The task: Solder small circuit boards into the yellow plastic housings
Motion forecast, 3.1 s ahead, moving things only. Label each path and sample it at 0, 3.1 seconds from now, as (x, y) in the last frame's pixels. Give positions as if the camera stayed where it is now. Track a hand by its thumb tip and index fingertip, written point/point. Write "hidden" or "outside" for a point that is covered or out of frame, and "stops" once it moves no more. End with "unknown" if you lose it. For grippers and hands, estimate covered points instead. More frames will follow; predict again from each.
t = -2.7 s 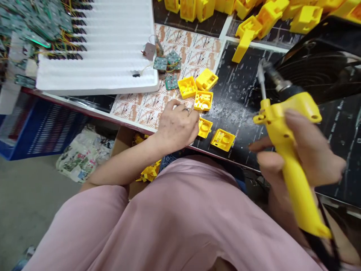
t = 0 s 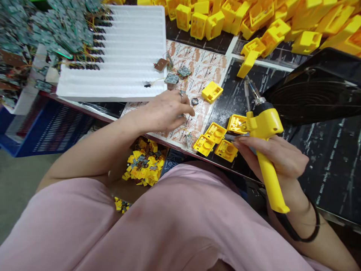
yellow soldering gun: (263, 126) (264, 156)
left hand: (183, 117)/(189, 118) (205, 128)/(204, 131)
right hand: (237, 144)/(238, 141) (261, 167)/(291, 154)

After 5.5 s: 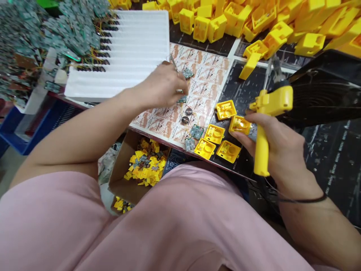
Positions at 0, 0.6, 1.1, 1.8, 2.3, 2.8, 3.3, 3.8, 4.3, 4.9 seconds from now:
yellow soldering gun: (271, 105) (240, 86) (292, 130) (268, 142) (252, 142) (266, 140) (270, 139) (276, 142) (276, 141) (265, 137)
yellow plastic housing: (226, 110) (220, 111) (220, 121) stops
small green circuit board: (182, 98) hidden hidden hidden hidden hidden (201, 117) (204, 113) hidden hidden
left hand: (183, 91)/(185, 95) (190, 100)/(192, 102) (208, 117)/(209, 119) (209, 119)/(206, 122) (208, 120)/(206, 121) (208, 120)/(206, 120) (203, 111)/(199, 111) (201, 112)/(194, 112) (208, 115)/(210, 115) (210, 113)/(211, 114)
right hand: (233, 133)/(244, 118) (217, 120)/(220, 102) (272, 155)/(298, 118) (263, 153)/(288, 135) (251, 152)/(262, 157) (268, 155)/(279, 157) (264, 150)/(308, 129) (272, 150)/(301, 136) (276, 149)/(303, 136) (260, 148)/(284, 134)

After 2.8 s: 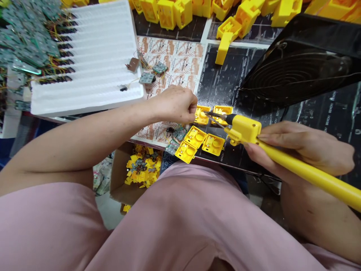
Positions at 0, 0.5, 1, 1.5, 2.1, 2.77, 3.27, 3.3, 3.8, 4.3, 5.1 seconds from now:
yellow soldering gun: (245, 129) (248, 128) (256, 130) (256, 128) (245, 126) (244, 127) (271, 130) (274, 130) (255, 123) (232, 111) (236, 108)
yellow plastic housing: (186, 152) (186, 152) (186, 152) (186, 152) (186, 152) (186, 152) (186, 152) (186, 152) (162, 155) hidden hidden
yellow plastic housing: (201, 114) (201, 114) (201, 114) (201, 114) (201, 115) (201, 115) (202, 114) (202, 114) (173, 128) hidden hidden
yellow plastic housing: (223, 49) (223, 49) (223, 49) (223, 49) (223, 49) (223, 49) (223, 49) (223, 49) (223, 49) (223, 49) (182, 124)
small green circuit board: (179, 133) (179, 133) (179, 133) (179, 133) (179, 133) (179, 133) (179, 133) (179, 133) (171, 147) hidden hidden
left hand: (190, 115)/(189, 115) (182, 107)/(180, 108) (180, 108)/(175, 109) (188, 110)/(192, 109) (191, 107)/(193, 108) (193, 107)/(191, 108) (195, 107)/(196, 100) (197, 109)/(199, 96) (174, 151)/(185, 130) (164, 111)/(171, 108) (178, 129)/(186, 112)
right hand: (247, 146)/(260, 145) (246, 140)/(282, 112) (254, 139)/(278, 120) (258, 137)/(281, 120) (242, 138)/(262, 120) (238, 141)/(251, 146) unknown

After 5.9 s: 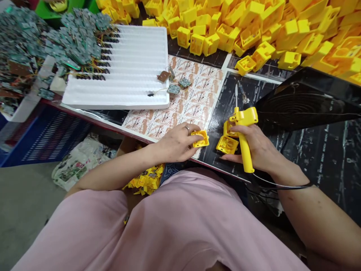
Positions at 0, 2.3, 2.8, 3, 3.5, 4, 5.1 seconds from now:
yellow soldering gun: (245, 119) (253, 176) (238, 172) (252, 172) (254, 166) (258, 163) (259, 159)
yellow plastic housing: (227, 145) (225, 132) stops
yellow plastic housing: (230, 129) (222, 117) stops
yellow plastic housing: (200, 139) (211, 146) stops
small brown-backed circuit board: (164, 76) (189, 119) (188, 119) (189, 119) (189, 117) (189, 116) hidden
left hand: (198, 150)/(205, 141) (197, 145)/(197, 147) (196, 144)/(196, 146) (196, 144)/(197, 146) (200, 138)/(198, 139) (201, 138)/(202, 139) (204, 137)/(199, 139)
right hand: (223, 155)/(229, 128) (255, 185)/(265, 175) (242, 185)/(249, 188) (258, 190)/(260, 188) (254, 173)/(279, 158) (257, 172)/(275, 155) (257, 171)/(269, 167)

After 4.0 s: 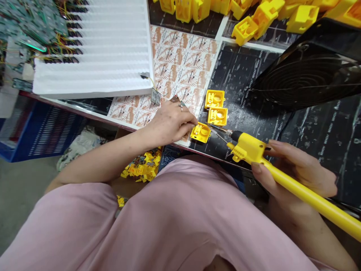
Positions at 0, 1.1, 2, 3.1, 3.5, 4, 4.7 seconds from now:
yellow soldering gun: (249, 149) (252, 144) (248, 103) (243, 131) (241, 143) (246, 140) (257, 131)
yellow plastic housing: (217, 116) (217, 116) (217, 116) (208, 118) stops
small brown-backed circuit board: (175, 99) hidden (181, 132) stops
left hand: (191, 125)/(193, 126) (194, 123)/(190, 126) (182, 105)/(183, 100) (198, 113)/(196, 114) (198, 115)/(193, 116) (197, 115)/(194, 114) (195, 109)/(197, 110)
right hand: (249, 158)/(268, 139) (249, 157)/(262, 153) (225, 127)/(227, 115) unknown

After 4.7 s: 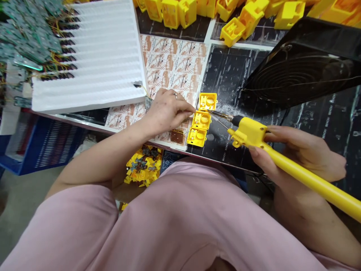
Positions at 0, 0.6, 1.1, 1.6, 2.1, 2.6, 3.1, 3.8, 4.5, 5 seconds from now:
yellow soldering gun: (249, 133) (244, 135) (246, 132) (248, 130) (258, 95) (213, 68) (231, 77) (253, 114) (266, 125) (283, 126)
yellow plastic housing: (208, 102) (208, 102) (208, 102) (208, 102) (208, 102) (207, 101) (206, 112) stops
small green circuit board: (148, 103) (148, 103) (148, 103) (148, 103) (148, 103) (148, 103) (148, 103) (148, 103) (166, 108) (177, 112)
left hand: (190, 113)/(191, 114) (192, 113)/(193, 114) (195, 112)/(194, 115) (195, 113)/(193, 116) (160, 95)/(164, 97) (166, 118)/(165, 118) (184, 102)/(182, 104) (189, 102)/(197, 100) (191, 106)/(194, 106) (189, 99)/(190, 99)

